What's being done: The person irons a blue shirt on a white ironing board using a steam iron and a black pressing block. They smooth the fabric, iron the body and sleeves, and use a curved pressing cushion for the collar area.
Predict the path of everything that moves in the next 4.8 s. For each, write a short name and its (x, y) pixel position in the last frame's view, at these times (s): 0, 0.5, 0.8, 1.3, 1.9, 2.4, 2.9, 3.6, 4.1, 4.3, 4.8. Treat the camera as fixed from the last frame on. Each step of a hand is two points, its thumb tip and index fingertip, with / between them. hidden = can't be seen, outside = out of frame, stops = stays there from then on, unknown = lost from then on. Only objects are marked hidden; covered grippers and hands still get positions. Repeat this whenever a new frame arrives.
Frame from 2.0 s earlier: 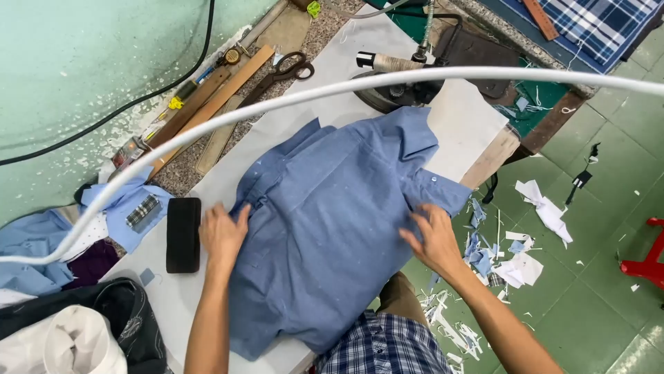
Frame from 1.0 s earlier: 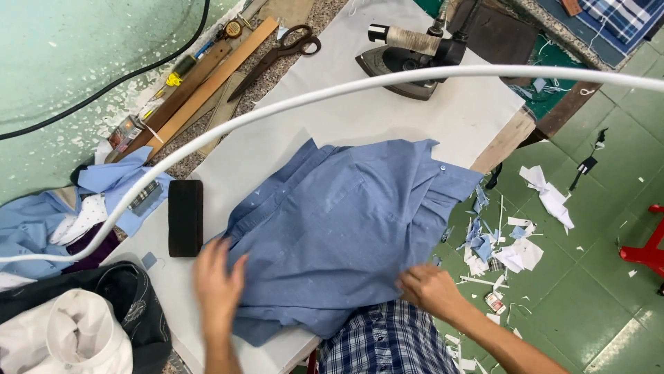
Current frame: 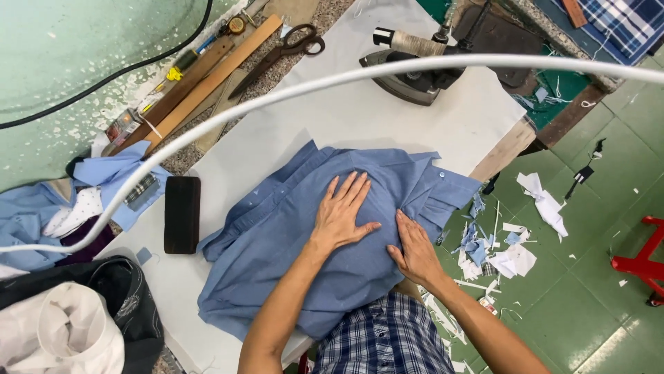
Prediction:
blue shirt: (327, 239) (321, 233) (320, 232) (321, 237) (305, 244) (308, 239) (306, 262) (307, 247) (322, 229) (328, 223) (326, 234)
steam iron: (411, 65) (411, 65) (412, 63) (386, 142) (327, 206) (385, 247) (324, 245) (342, 209) (412, 78) (408, 80) (408, 86)
left hand: (382, 228)/(370, 182) (422, 266)/(414, 226) (405, 224)/(368, 208) (388, 248)/(355, 252) (390, 234)/(335, 253) (391, 293)/(339, 298) (395, 245)/(341, 273) (390, 239)/(342, 264) (402, 219)/(351, 226) (353, 212)/(311, 218) (204, 216)/(174, 200)
right hand: (388, 247)/(396, 216) (428, 92)/(441, 46) (419, 60)/(415, 35) (376, 142)/(370, 119) (296, 209)/(307, 193) (359, 252)/(375, 230) (304, 270)/(309, 247) (322, 234)/(322, 214) (384, 67)/(405, 54) (393, 72)/(397, 51) (396, 90)/(411, 61)

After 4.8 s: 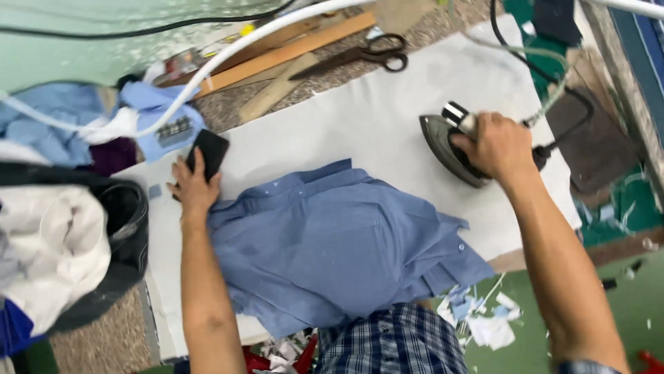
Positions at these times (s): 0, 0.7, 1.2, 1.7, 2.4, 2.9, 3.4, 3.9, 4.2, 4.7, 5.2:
blue shirt: (332, 244) (332, 244) (332, 244) (332, 244) (332, 244) (332, 244) (332, 244) (319, 244) (318, 241) (314, 241) (324, 240)
steam iron: (467, 145) (468, 143) (439, 263) (360, 298) (373, 313) (481, 294) (508, 181) (484, 134) (487, 143) stops
black pressing block: (203, 161) (354, 256) (319, 245) (321, 225) (322, 223) (350, 272) (418, 133) (415, 102) stops
left hand: (219, 176)/(197, 150) (368, 275)/(366, 250) (332, 258)/(328, 235) (327, 235)/(336, 221) (328, 235)/(336, 219) (361, 289)/(363, 268) (432, 150)/(440, 129) (308, 292)/(298, 281) (315, 297)/(304, 289) (267, 273)/(260, 277) (256, 272)/(248, 276)
right hand: (453, 143)/(483, 121) (454, 126)/(466, 107) (432, 266)/(459, 238) (354, 287)/(377, 287) (366, 305)/(386, 302) (482, 288)/(496, 267) (496, 180)/(510, 162) (468, 120)/(485, 90) (358, 196)/(366, 176) (324, 162)/(322, 139) (407, 187)/(416, 151)

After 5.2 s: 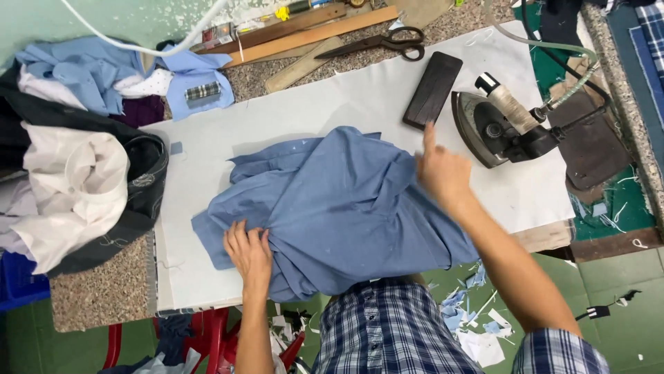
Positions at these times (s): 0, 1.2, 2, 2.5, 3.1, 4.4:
blue shirt: (332, 213) (335, 208) (331, 208) (331, 207) (318, 206) (319, 210)
steam iron: (498, 125) (498, 125) (498, 125) (493, 129) (357, 242) (345, 225)
left hand: (267, 229)/(258, 232) (357, 215)/(340, 186) (403, 261)/(400, 225) (365, 253)/(358, 219) (337, 225)/(347, 178) (233, 206)/(257, 163)
right hand: (418, 159)/(430, 126) (390, 217)/(402, 192) (496, 153)/(523, 113) (488, 119)/(499, 103) (351, 238)/(375, 240) (315, 209)/(341, 210)

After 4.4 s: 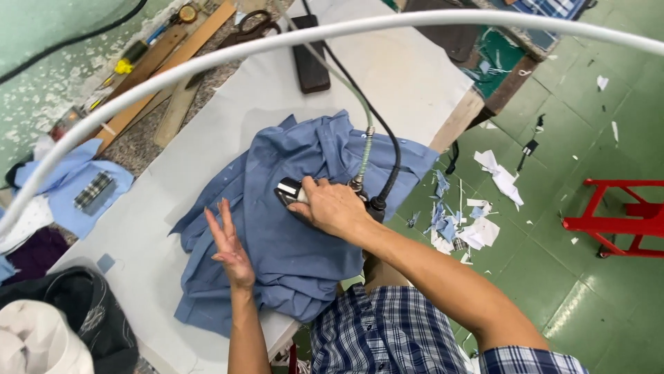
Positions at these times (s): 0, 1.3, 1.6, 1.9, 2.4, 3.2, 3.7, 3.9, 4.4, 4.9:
blue shirt: (290, 218) (290, 218) (292, 210) (295, 211) (307, 206) (336, 217) (221, 114) (290, 202) (308, 237) (288, 227)
steam iron: (324, 203) (381, 164) (426, 98) (409, 59) (415, 57) stops
left hand: (212, 262)/(204, 210) (318, 238)/(275, 234) (345, 193)/(303, 198) (344, 198)/(306, 205) (320, 317)/(310, 308) (289, 357)/(279, 350) outside outside outside (334, 253)/(306, 247)
right hand: (289, 208)/(311, 195) (386, 186)/(388, 171) (410, 92)/(418, 80) (399, 48)/(407, 32) (442, 165)/(453, 158) (440, 110)/(459, 115) outside (397, 93)/(395, 71) (426, 175)/(422, 166) (370, 189)/(361, 176)

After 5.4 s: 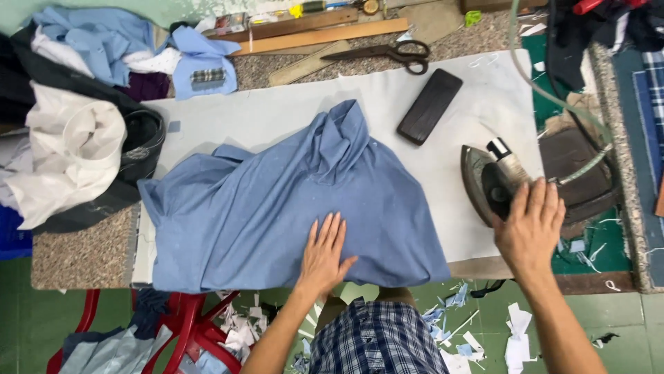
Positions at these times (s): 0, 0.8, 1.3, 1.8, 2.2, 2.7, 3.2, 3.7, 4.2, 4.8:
blue shirt: (301, 213) (297, 218) (269, 213) (297, 195) (270, 198) (269, 205) (293, 200) (293, 200) (293, 200) (298, 213)
steam iron: (498, 182) (449, 231) (348, 226) (350, 223) (350, 231) (358, 223) (492, 219) (502, 175) (499, 192) (506, 159)
black pressing block: (430, 106) (430, 106) (430, 106) (430, 106) (430, 106) (430, 106) (434, 100) (361, 219) (453, 132) (473, 101)
left hand: (360, 257)/(347, 223) (297, 244)/(283, 218) (321, 242)/(309, 211) (312, 254)/(305, 213) (286, 258)/(281, 217) (287, 236)/(267, 203) (441, 142)/(415, 109) (376, 248)/(359, 224) (455, 157)/(447, 130) (252, 150)/(253, 140)
right hand: (491, 210)/(516, 182) (440, 221)/(465, 206) (329, 213)/(348, 212) (323, 202)/(347, 202) (328, 211)/(354, 214) (331, 216)/(354, 215) (483, 213)/(507, 204) (497, 160)/(520, 153) (494, 179)/(512, 173) (516, 194)/(527, 160)

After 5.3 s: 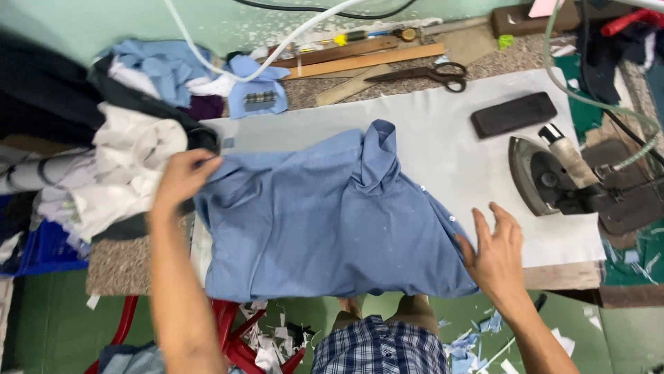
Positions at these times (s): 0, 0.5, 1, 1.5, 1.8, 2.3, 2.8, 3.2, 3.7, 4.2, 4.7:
blue shirt: (327, 223) (315, 291) (301, 368) (352, 317) (375, 314) (365, 344) (293, 317) (300, 318) (325, 311) (294, 316) (164, 298)
oval white pressing cushion with dark rim: hidden (382, 226) (392, 201) (397, 183) (397, 183) (394, 174) (370, 214) stops
right hand: (459, 238)/(476, 211) (409, 202)/(429, 182) (432, 193)/(425, 192) (359, 353)/(376, 348) (415, 349)/(413, 335) (424, 179)/(424, 192) (373, 264)/(382, 275) (310, 343)/(321, 318) (347, 314)/(349, 321) (315, 304)/(321, 308) (245, 333)/(251, 325)

